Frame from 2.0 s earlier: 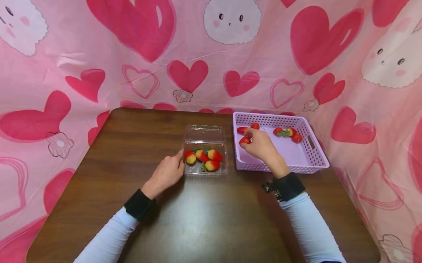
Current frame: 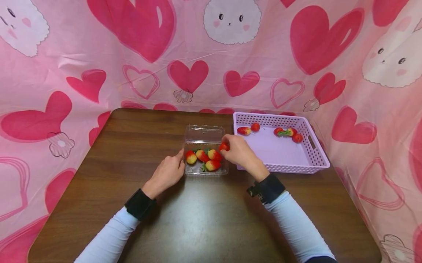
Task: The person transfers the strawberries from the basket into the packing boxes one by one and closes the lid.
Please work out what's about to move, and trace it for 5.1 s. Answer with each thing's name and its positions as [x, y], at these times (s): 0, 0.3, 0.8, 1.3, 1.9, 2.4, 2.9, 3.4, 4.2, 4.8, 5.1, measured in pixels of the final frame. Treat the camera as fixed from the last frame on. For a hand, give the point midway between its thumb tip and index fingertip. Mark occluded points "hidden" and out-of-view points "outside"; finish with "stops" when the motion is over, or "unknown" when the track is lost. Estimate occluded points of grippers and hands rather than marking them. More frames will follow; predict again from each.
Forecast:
small red strawberry: [224, 147] [221, 149] [216, 152] [209, 155] [202, 160] [198, 165] stops
right hand: [221, 147] [218, 149] [213, 152] [206, 155] [197, 160] [194, 165] [193, 166] [193, 166] [195, 164] [208, 151] [215, 145]

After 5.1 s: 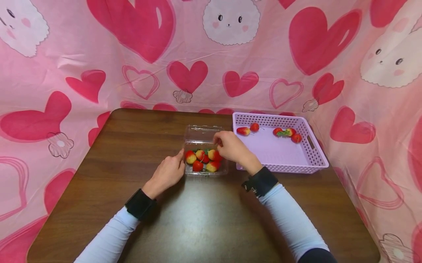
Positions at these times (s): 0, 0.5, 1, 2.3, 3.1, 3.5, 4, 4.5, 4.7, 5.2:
right hand: [215, 146] [230, 134] [240, 127] [244, 128] [243, 137] [245, 138] [244, 140] [245, 141] [245, 141] [248, 137]

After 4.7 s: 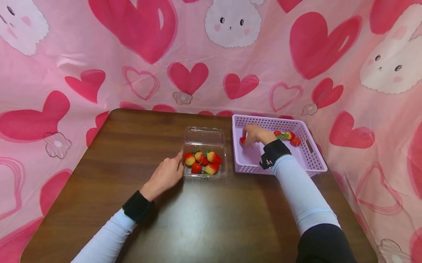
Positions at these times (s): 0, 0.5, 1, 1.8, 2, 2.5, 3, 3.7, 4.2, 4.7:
red and yellow strawberry: [243, 141] [247, 137] [245, 138] [243, 140] [243, 139] [242, 139] [239, 139] [231, 142] [226, 145] [222, 148]
right hand: [244, 143] [248, 139] [246, 139] [243, 141] [243, 141] [242, 140] [239, 140] [231, 144] [226, 146] [222, 149]

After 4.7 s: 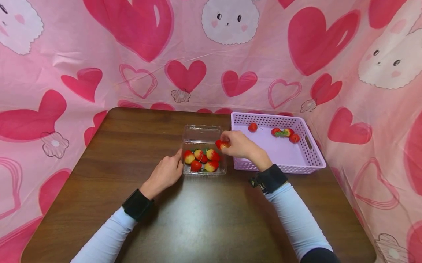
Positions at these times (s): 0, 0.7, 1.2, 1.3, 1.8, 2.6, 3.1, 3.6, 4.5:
red and yellow strawberry: [221, 145] [214, 149] [209, 156] [207, 157] [203, 160] stops
right hand: [221, 146] [213, 152] [206, 158] [204, 159] [202, 162] [200, 162] [202, 159] [207, 152] [226, 135]

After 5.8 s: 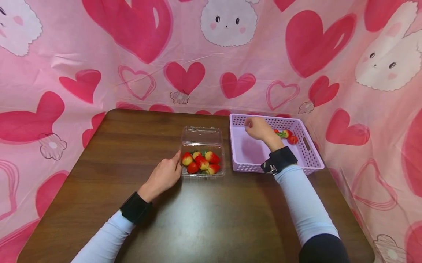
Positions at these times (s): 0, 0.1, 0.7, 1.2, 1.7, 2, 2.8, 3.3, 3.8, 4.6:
round red strawberry: [251, 129] [251, 129] [251, 129] [251, 129] [251, 129] [251, 129] [251, 130] [251, 130] [249, 134] [252, 140]
right hand: [247, 127] [248, 127] [251, 128] [254, 126] [253, 129] [252, 131] [251, 133] [250, 132] [249, 134] [251, 141]

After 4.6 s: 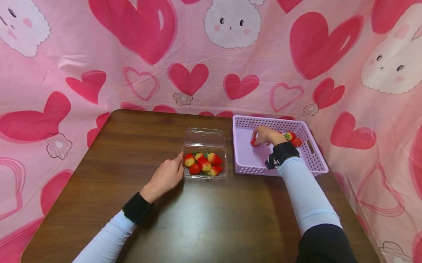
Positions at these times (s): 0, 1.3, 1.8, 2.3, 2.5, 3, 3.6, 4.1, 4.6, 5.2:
round red strawberry: [255, 142] [255, 141] [254, 141] [253, 141] [253, 142] [251, 142] [250, 140] [249, 140] [246, 139] [244, 139]
right hand: [255, 143] [255, 141] [254, 141] [253, 142] [253, 142] [251, 142] [250, 140] [249, 140] [247, 140] [244, 140]

